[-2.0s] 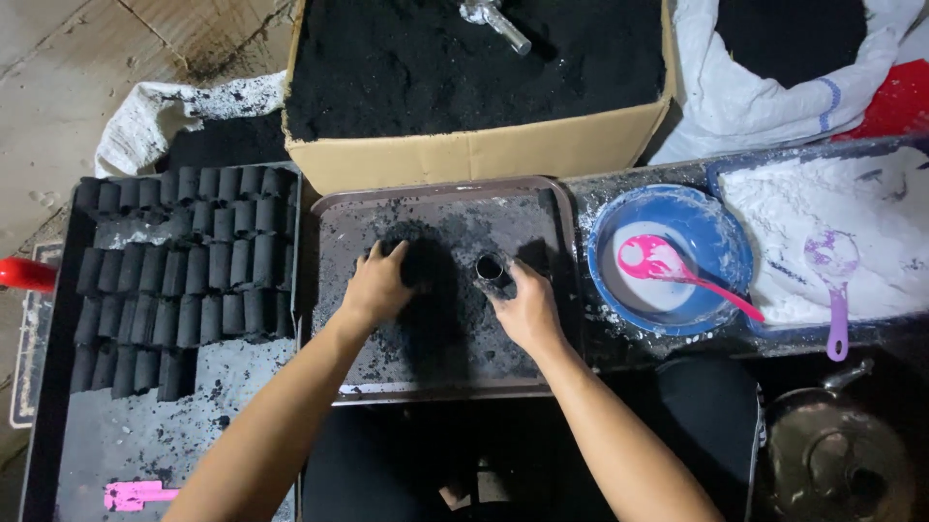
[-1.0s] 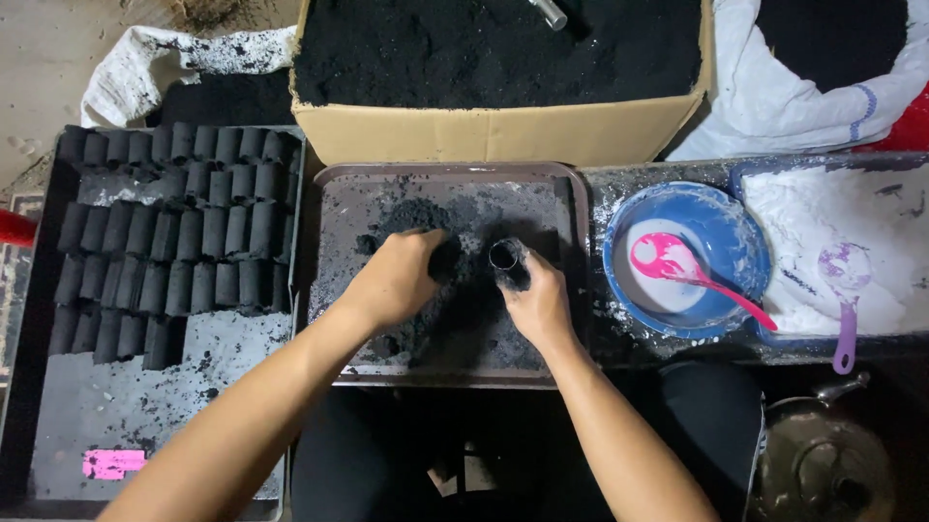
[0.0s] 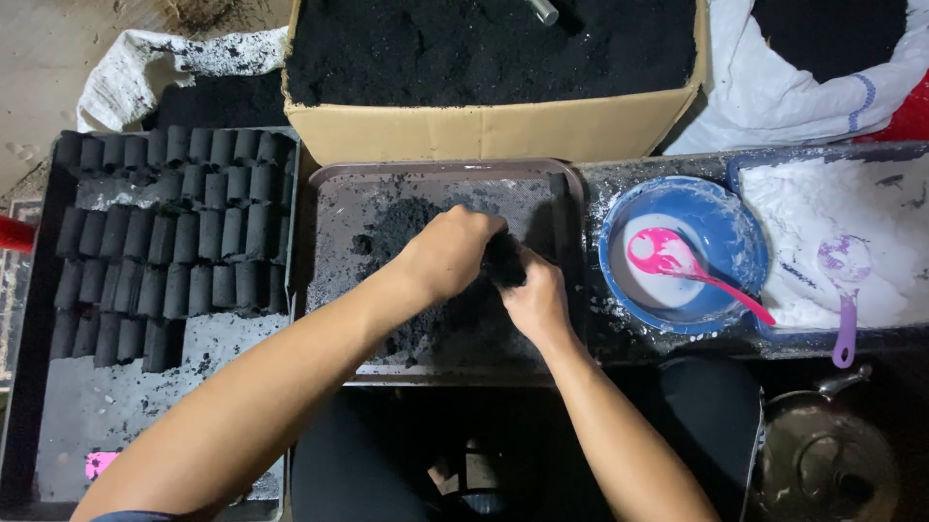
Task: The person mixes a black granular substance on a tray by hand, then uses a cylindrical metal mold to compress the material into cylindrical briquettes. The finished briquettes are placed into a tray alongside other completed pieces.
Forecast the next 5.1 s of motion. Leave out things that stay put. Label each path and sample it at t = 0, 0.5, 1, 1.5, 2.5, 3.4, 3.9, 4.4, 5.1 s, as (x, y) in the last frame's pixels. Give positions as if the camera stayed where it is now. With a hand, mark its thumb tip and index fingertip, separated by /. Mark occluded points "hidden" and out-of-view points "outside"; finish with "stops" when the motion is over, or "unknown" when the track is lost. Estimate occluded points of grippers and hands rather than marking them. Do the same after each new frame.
left hand: (475, 242)/(489, 238) (484, 246)/(493, 243) (468, 250)/(481, 238) (410, 272)/(420, 238) (413, 269)/(428, 255) (481, 251)/(498, 244) (477, 293)/(491, 266) (493, 280)/(495, 253) (425, 288)/(434, 262)
right hand: (493, 270)/(502, 256) (492, 270)/(500, 257) (494, 274)/(502, 260) (484, 278)/(501, 265) (487, 280)/(498, 262) (491, 269)/(500, 258) (506, 282)/(505, 260) (507, 282)/(504, 261) (487, 277)/(502, 266)

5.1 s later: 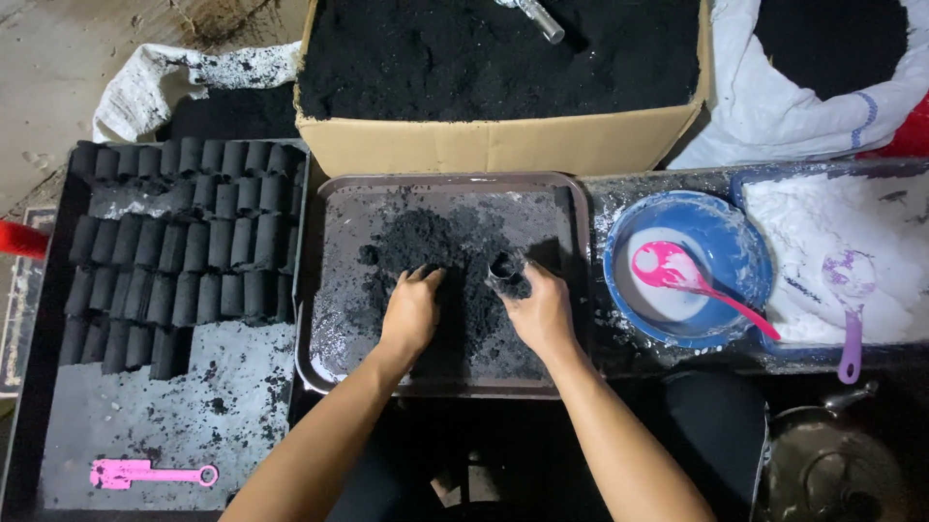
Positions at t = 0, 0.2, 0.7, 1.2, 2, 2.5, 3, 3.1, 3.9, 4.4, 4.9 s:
left hand: (432, 299)/(442, 273) (447, 314)/(449, 273) (429, 297)/(444, 271) (470, 275)/(495, 254) (488, 268)/(513, 252) (501, 319)/(504, 268) (514, 309)/(505, 263) (514, 312)/(507, 263) (518, 304)/(500, 278) (474, 361)/(473, 282) (442, 306)/(456, 293)
right hand: (495, 289)/(511, 278) (494, 292)/(510, 281) (491, 291)/(508, 282) (501, 290)/(512, 280) (503, 282)/(508, 266) (504, 284)/(506, 264) (509, 294)/(506, 266) (516, 294)/(507, 263) (514, 283)/(509, 267) (498, 287)/(509, 276) (495, 288)/(510, 280)

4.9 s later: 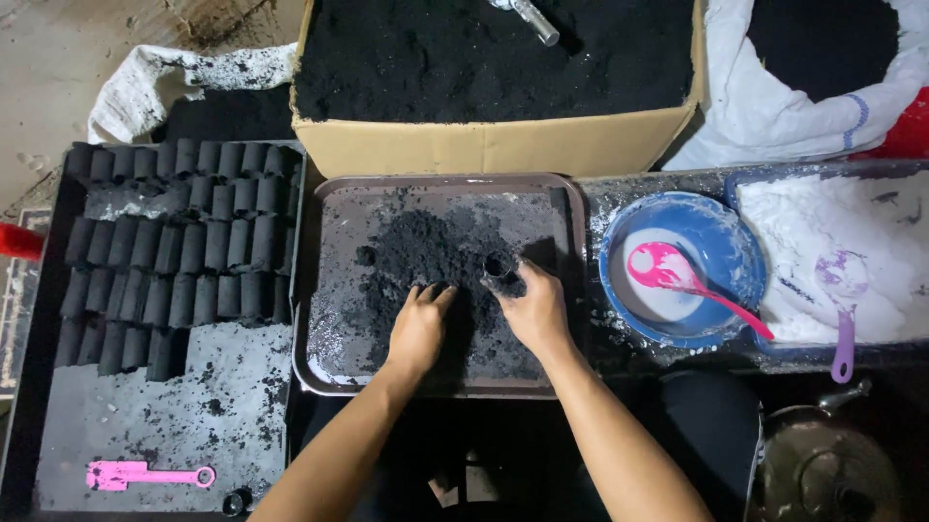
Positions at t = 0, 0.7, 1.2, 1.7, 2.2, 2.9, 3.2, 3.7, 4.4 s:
left hand: (440, 305)/(454, 292) (463, 267)/(492, 248) (484, 281)/(514, 249) (499, 263)/(486, 232) (501, 267)/(486, 246) (494, 261)/(487, 253) (462, 269)/(450, 262) (451, 324)/(403, 290) (421, 311)/(433, 294)

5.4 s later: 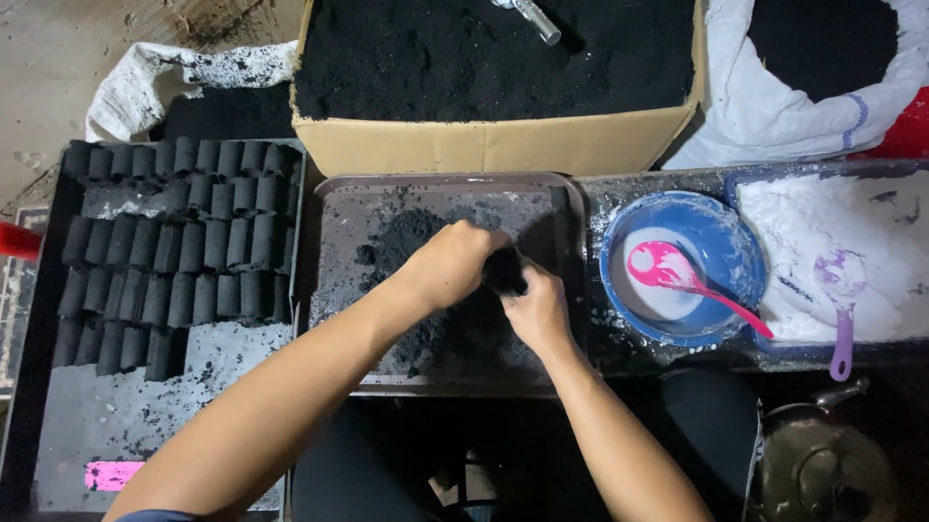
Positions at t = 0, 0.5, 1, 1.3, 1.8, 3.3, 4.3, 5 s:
dark cylindrical plunger: hidden hidden hidden hidden hidden (522, 261) (497, 260) (504, 259)
left hand: (480, 258)/(494, 254) (482, 261)/(499, 254) (480, 259)/(505, 246) (477, 267)/(485, 256) (487, 307)/(498, 254) (494, 301)/(490, 263) (486, 306)/(484, 277) (511, 283)/(501, 274)
right hand: (498, 283)/(506, 273) (498, 284)/(503, 266) (496, 280)/(502, 267) (496, 287)/(503, 274) (508, 292)/(503, 269) (507, 284)/(514, 271) (500, 261)/(506, 245) (506, 262)/(507, 245)

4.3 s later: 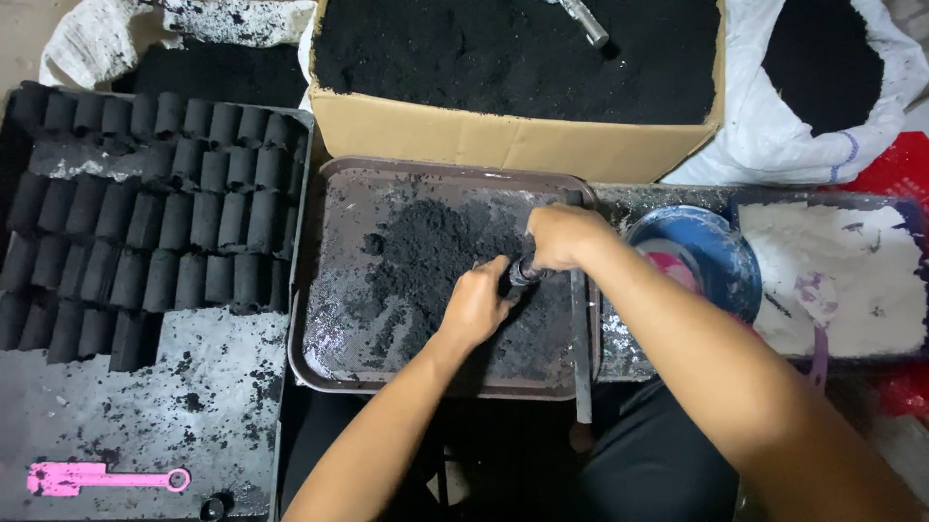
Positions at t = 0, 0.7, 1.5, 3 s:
cylindrical metal mold: (515, 280) (527, 273) (523, 275) (538, 274)
dark cylindrical plunger: (528, 262) (535, 261) (529, 265) (566, 331)
long flat metal bar: (579, 309) (579, 309) (579, 309) (569, 331)
left hand: (505, 307)/(504, 277) (537, 286)/(526, 276) (528, 281)/(521, 280) (556, 281)/(549, 277)
right hand: (534, 264)/(537, 248) (539, 265)/(538, 247) (536, 259)/(541, 258) (592, 366)/(553, 364)

